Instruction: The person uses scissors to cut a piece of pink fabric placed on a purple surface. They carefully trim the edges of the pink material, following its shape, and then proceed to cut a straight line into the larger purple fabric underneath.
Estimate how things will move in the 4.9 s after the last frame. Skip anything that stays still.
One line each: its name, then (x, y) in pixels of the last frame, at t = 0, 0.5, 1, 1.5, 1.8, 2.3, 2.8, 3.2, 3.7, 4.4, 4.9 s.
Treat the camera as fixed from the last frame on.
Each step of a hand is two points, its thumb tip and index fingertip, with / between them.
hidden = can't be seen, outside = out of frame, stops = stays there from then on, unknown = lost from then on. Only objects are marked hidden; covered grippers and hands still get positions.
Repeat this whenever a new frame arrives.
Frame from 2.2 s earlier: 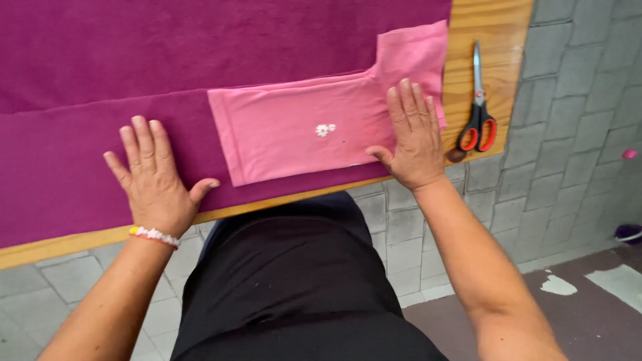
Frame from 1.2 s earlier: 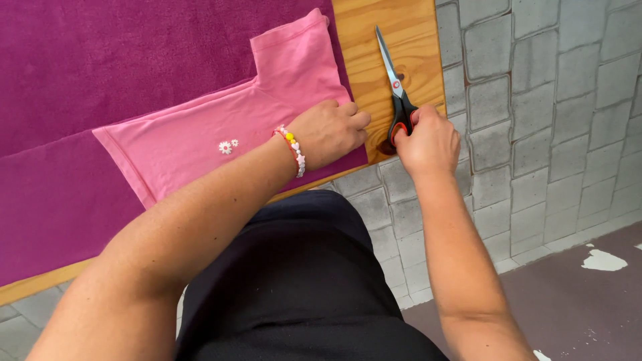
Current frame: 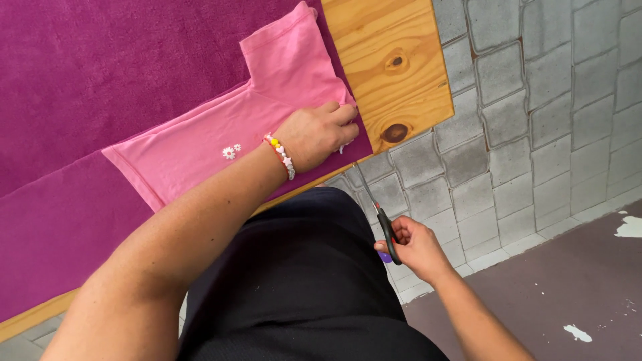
scissors with black and red handles: (378, 209) (362, 188) (355, 188) (354, 188) (355, 187) (351, 182) (351, 178) (349, 173) (349, 168) (350, 163) (350, 159)
right hand: (376, 248)/(387, 239) (352, 225)/(363, 220) (341, 221)/(349, 218) (340, 220)/(345, 222) (339, 219)/(345, 222) (336, 209)/(340, 213) (334, 206)/(339, 213) (331, 199)/(336, 207) (330, 192)/(335, 201) (329, 185)/(334, 193) (330, 179)/(333, 189)

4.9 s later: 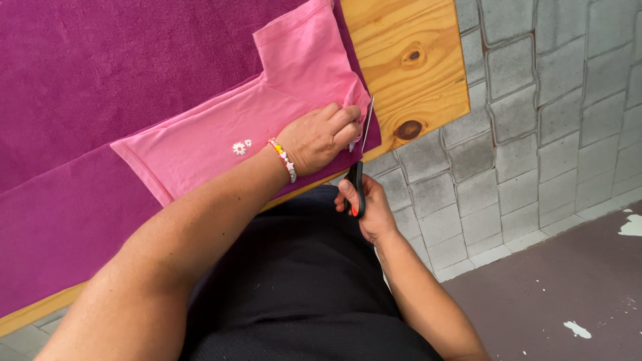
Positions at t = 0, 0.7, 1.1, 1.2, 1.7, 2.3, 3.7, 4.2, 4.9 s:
scissors with black and red handles: (360, 158) (360, 156) (361, 156) (361, 156) (361, 154) (361, 154) (365, 151) (370, 150) (395, 145)
left hand: (355, 137)/(354, 130) (354, 137)/(357, 129) (353, 136)/(363, 126) (353, 136)/(364, 125) (353, 137)/(359, 128) (353, 135)/(358, 129) (345, 106)/(353, 101) stops
right hand: (338, 177)/(341, 188) (340, 175)/(343, 186) (338, 173)/(344, 187) (338, 174)/(343, 187) (338, 171)/(345, 185) (341, 170)/(346, 185) (343, 168)/(349, 183) (349, 170)/(358, 183) (390, 179)/(406, 177)

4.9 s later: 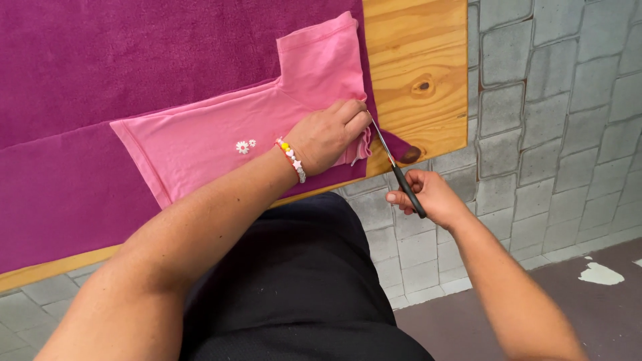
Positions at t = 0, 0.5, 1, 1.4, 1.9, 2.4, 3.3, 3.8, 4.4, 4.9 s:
scissors with black and red handles: (394, 166) (395, 163) (397, 160) (396, 158) (394, 159) (394, 157) (392, 151) (391, 146) (384, 142) (383, 141)
left hand: (356, 124)/(362, 123) (368, 123)/(376, 116) (368, 91)/(362, 98) (353, 113)/(348, 111) (353, 120)/(360, 111) (350, 131)/(361, 121) (349, 133)/(360, 121) stops
right hand: (385, 198)/(401, 198) (388, 196)/(406, 196) (391, 195)/(417, 190) (393, 197)/(412, 194) (388, 195)/(407, 194) (389, 194)/(413, 194) (387, 190)/(412, 188) (385, 181)/(412, 180) (377, 175)/(402, 176) (375, 177)/(400, 178)

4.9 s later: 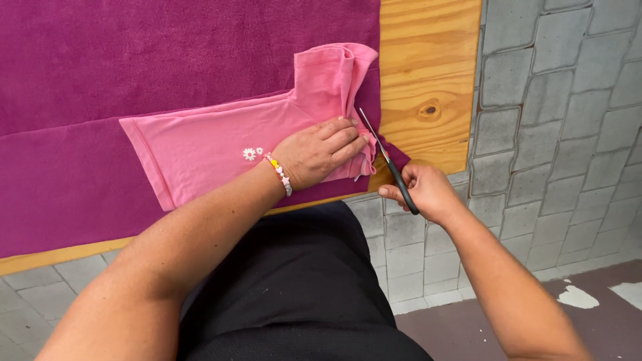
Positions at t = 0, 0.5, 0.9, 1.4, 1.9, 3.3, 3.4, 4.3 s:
scissors with black and red handles: (387, 158) (387, 152) (384, 148) (382, 143) (381, 138) (374, 125) (374, 124) (373, 118)
right hand: (377, 192)/(400, 196) (379, 187)/(403, 192) (373, 181)/(399, 186) (371, 178)/(396, 184) (369, 171)/(394, 178) (361, 163)/(384, 168) (360, 161)/(385, 168) (361, 155)/(385, 161)

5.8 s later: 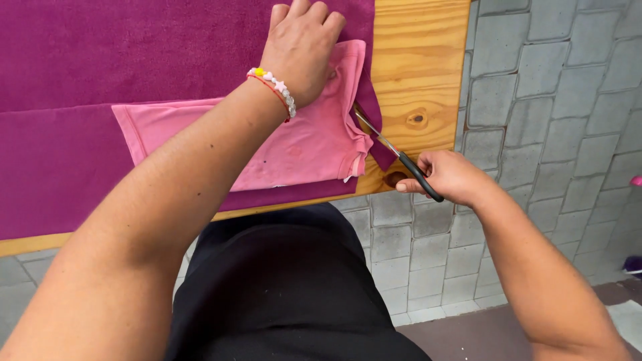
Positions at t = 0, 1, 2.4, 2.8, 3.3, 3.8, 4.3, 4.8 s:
scissors with black and red handles: (396, 151) (427, 170) (442, 126) (448, 115) (430, 115) (421, 105) (411, 102) (409, 103)
folded pink T-shirt with daisy print: (281, 142) (264, 137) (250, 122) (253, 129) (248, 130) stops
left hand: (334, 65)/(332, 36) (328, 58)/(320, 32) (344, 63)/(344, 66) (346, 73)/(341, 84) (342, 120)/(348, 120) (340, 133)/(344, 131) (335, 146)/(342, 138) (335, 155)/(336, 150)
right hand: (397, 189)/(427, 181) (422, 210)/(462, 201) (462, 158)/(496, 134) (473, 145)/(506, 116) (455, 140)/(485, 114) (447, 132)/(476, 100) (441, 126)/(464, 94) (433, 126)/(457, 95)

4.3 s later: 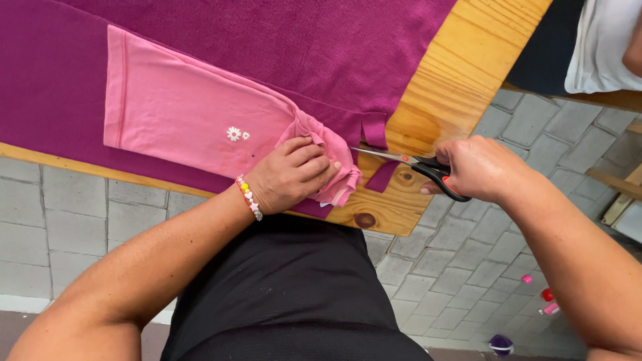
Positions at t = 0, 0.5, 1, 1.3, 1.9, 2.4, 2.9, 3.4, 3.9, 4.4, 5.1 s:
scissors with black and red handles: (408, 159) (405, 159) (399, 163) (397, 163) (394, 159) (393, 161) (385, 161) (382, 162) (383, 164) (378, 161) (373, 160)
left hand: (328, 171)/(338, 167) (323, 180)/(326, 174) (323, 178)/(326, 175) (323, 177)/(325, 174) (323, 177)/(325, 174) (324, 177)/(326, 173) (323, 177)/(328, 173) (322, 177)/(326, 175) (325, 178)/(326, 177) (323, 178)/(331, 174) (322, 177)/(331, 174)
right hand: (424, 193)/(454, 175) (417, 189)/(447, 173) (406, 196)/(434, 182) (405, 195)/(432, 183) (404, 193)/(431, 177) (401, 193)/(430, 178) (394, 195)/(417, 180) (391, 197)/(413, 185) (390, 198)/(412, 189) (383, 199)/(409, 188) (378, 198)/(407, 188)

